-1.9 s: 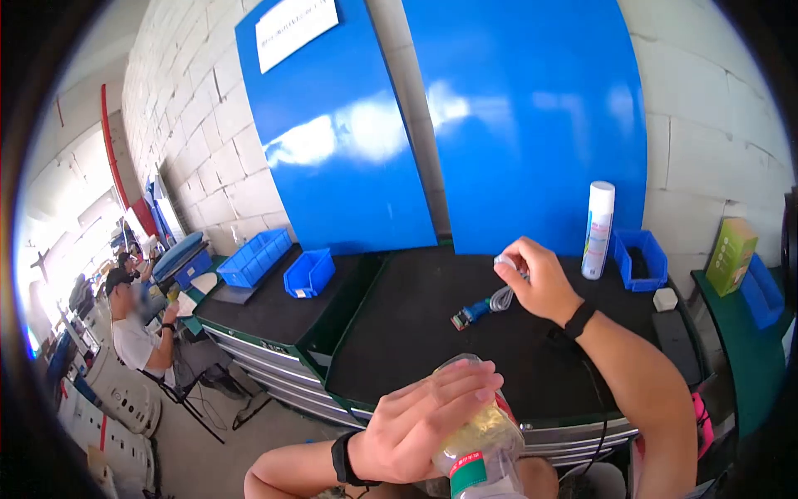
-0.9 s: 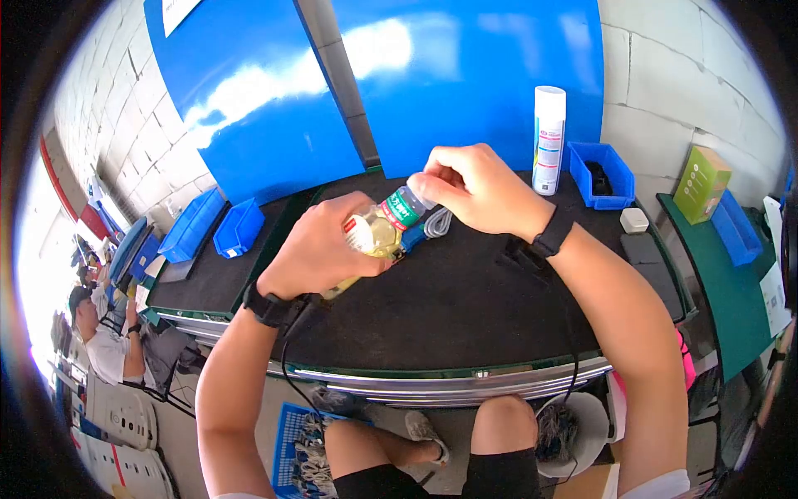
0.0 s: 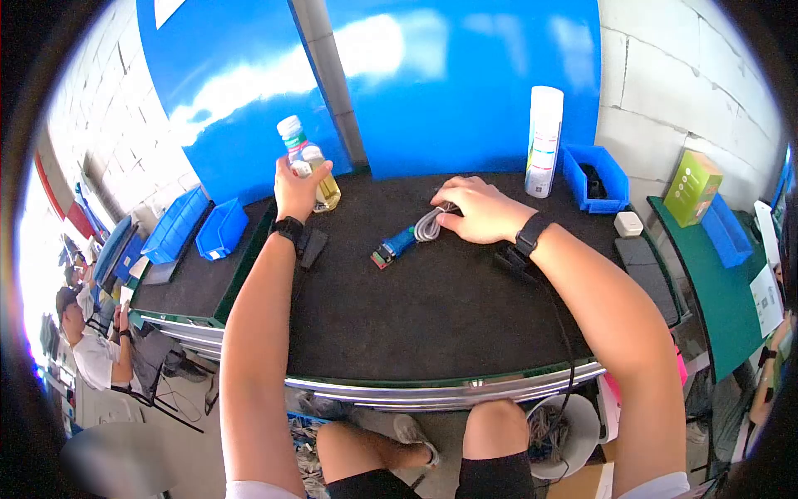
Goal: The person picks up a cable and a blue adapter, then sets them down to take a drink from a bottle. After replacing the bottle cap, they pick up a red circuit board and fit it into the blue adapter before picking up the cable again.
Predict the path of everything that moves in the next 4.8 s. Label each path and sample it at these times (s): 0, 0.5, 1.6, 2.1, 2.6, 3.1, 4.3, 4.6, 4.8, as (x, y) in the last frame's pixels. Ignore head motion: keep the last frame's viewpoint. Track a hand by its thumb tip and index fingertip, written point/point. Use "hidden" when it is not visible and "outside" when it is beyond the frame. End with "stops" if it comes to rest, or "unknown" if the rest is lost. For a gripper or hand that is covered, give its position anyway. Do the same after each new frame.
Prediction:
bundled gray cable with blue adapter: (416, 232) (410, 225) (405, 223) (404, 232) (408, 231) (408, 238) (424, 251) (429, 269) (419, 243)
small red circuit board: (380, 258) (372, 246) hidden (359, 261) (364, 259) (365, 266) (420, 298) (428, 299) (435, 299)
left hand: (330, 163)/(296, 156) (404, 205)/(394, 191) (406, 242)/(404, 234) (402, 222)/(405, 238) (405, 218)/(403, 236) (404, 212)/(402, 236) (422, 261)/(423, 234) stops
right hand: (441, 218)/(439, 201) (436, 215)/(454, 201) (437, 217)/(442, 217) (438, 226)/(443, 221) (445, 234)/(448, 214) (437, 237)/(439, 223) (434, 239)/(437, 232) (420, 257)/(435, 242) (416, 270)/(441, 247)

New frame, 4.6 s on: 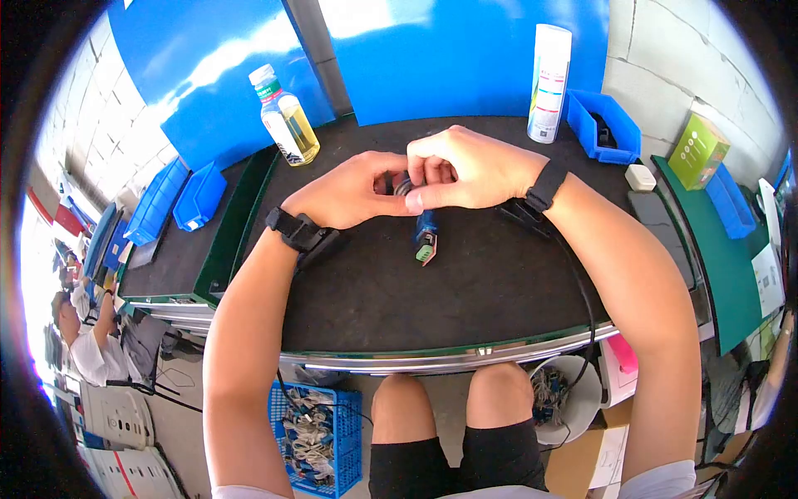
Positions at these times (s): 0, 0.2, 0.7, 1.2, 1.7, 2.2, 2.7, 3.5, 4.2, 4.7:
bundled gray cable with blue adapter: (424, 220) (412, 190) (403, 214) (395, 198) (394, 183) (399, 172) (394, 169) (400, 162) (402, 167) (402, 168)
small red circuit board: (426, 252) (435, 252) (442, 243) (431, 217) (437, 179) (439, 154) (437, 140) (440, 128) stops
left hand: (420, 213)/(420, 184) (421, 211)/(417, 181) (408, 204)/(400, 176) (397, 183)/(382, 182) (397, 163)/(373, 174) (393, 172)/(390, 169) (382, 154)/(385, 164) (380, 174)/(386, 171) (392, 181)/(386, 180) (399, 187)/(385, 182)
right hand: (414, 204)/(431, 186) (410, 218)/(439, 191) (406, 169)/(429, 187) (410, 191)/(433, 192) (436, 194)/(438, 174) (447, 155)/(443, 146) (440, 140)/(438, 133) (444, 132)/(438, 122) (441, 130)/(432, 122) (441, 131)/(433, 126)

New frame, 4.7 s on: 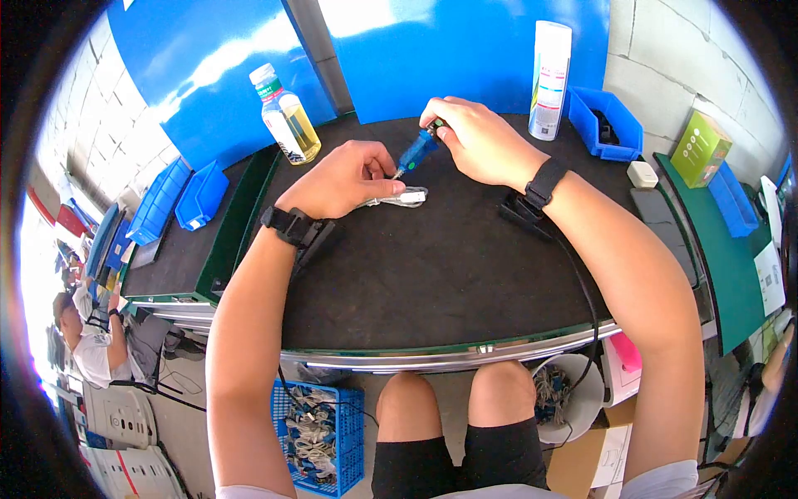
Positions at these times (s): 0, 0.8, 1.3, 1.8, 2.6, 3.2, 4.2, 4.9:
bundled gray cable with blue adapter: (403, 166) (414, 147) (408, 151) (408, 149) (405, 150) (404, 161) stops
small red circuit board: (438, 125) (455, 114) (453, 120) (452, 119) (447, 121) (440, 124) stops
left hand: (400, 185)/(386, 180) (388, 173)/(382, 177) (380, 169)/(381, 168) (380, 171)/(375, 163) (375, 171)/(376, 164) (395, 174)/(385, 176) (398, 186)/(397, 178) (400, 185)/(393, 172)
right hand: (442, 128)/(434, 124) (461, 114)/(452, 109) (457, 122)/(447, 115) (456, 121)/(447, 115) (449, 121)/(442, 116) (441, 125)/(432, 121) (442, 130)/(432, 125) (442, 131)/(434, 129)

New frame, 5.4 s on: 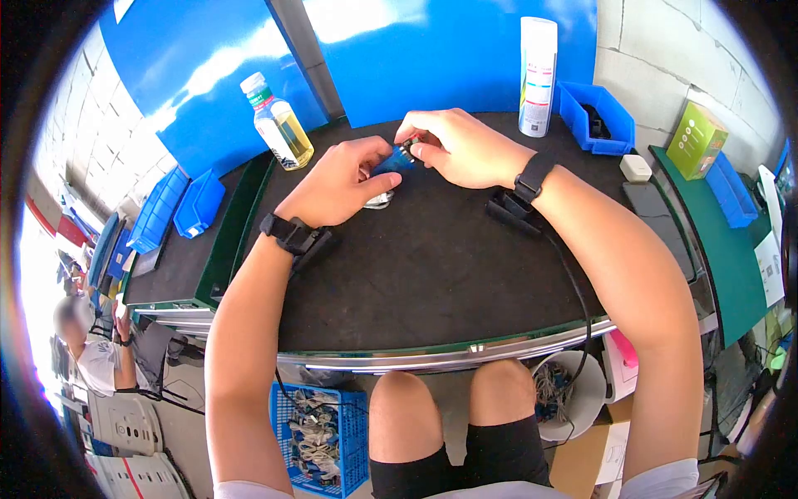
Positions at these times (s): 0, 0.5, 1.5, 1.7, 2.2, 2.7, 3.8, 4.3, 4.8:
bundled gray cable with blue adapter: (387, 167) (376, 166) (371, 169) (370, 169) (369, 167) (370, 166) (371, 173) stops
small red circuit board: (410, 146) (402, 148) (402, 157) (402, 157) (402, 154) (401, 153) (404, 152) (407, 163) (408, 185)
right hand: (414, 145)/(405, 140) (409, 153)/(405, 145) (403, 172)/(416, 163) (404, 171)/(414, 162) (406, 168)/(415, 159) (406, 168)/(414, 158) (410, 160)/(405, 147) (416, 169)/(405, 154) (419, 179)/(417, 172)

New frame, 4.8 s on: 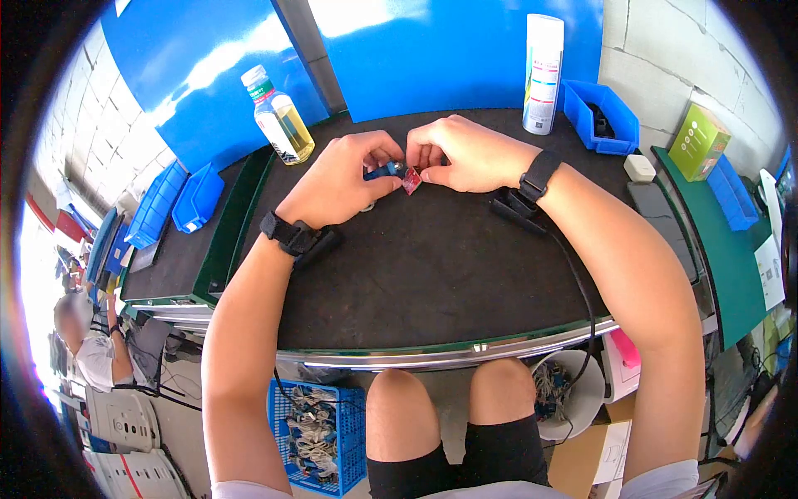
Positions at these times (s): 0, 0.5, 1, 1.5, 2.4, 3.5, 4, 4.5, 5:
bundled gray cable with blue adapter: (377, 172) (369, 172) (365, 220) stops
left hand: (395, 183)/(396, 164) (393, 178)/(398, 165) (395, 180)/(403, 176) (396, 179)/(395, 176) (400, 188)/(400, 185) stops
right hand: (422, 175)/(421, 167) (420, 178)/(425, 169) (423, 165)/(422, 161) (426, 162)/(429, 162) (426, 192)/(424, 175) (422, 175)/(426, 174) (427, 161)/(424, 165) stops

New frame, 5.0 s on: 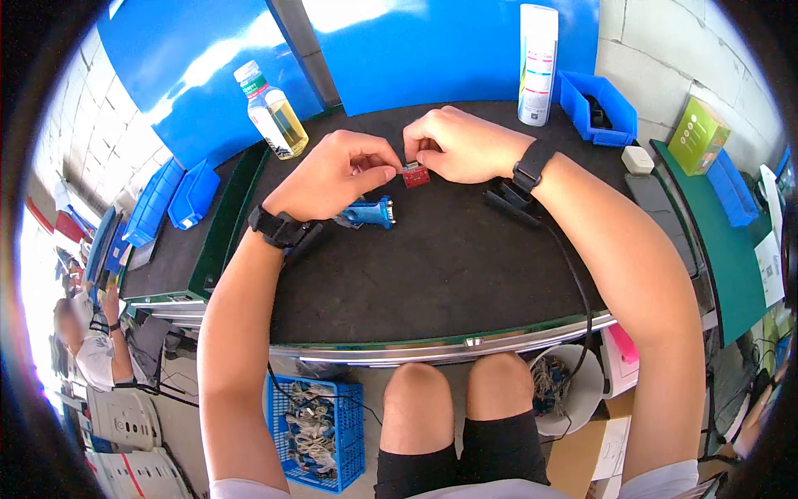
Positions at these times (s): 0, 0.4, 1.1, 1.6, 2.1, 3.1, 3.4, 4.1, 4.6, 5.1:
bundled gray cable with blue adapter: (354, 213) (354, 213) (354, 213) (356, 220) (355, 124) (389, 109) (392, 111) (388, 114) (379, 122) (367, 112)
left hand: (393, 176)/(396, 173) (393, 175)/(395, 175) (393, 175)/(394, 174) (394, 205)/(384, 198) (370, 132)/(358, 128) (373, 158)/(374, 127) (377, 164)/(383, 134) (377, 146)/(368, 137) (379, 137)/(378, 132) (366, 123)/(366, 117)
right hand: (424, 157)/(417, 162) (423, 157)/(420, 160) (422, 157)/(420, 160) (423, 155)/(419, 160) (414, 129)/(408, 131) (406, 105)/(396, 91) (401, 110)/(398, 95) (399, 120)/(394, 96) (391, 136)/(378, 110) (389, 133)/(387, 128)

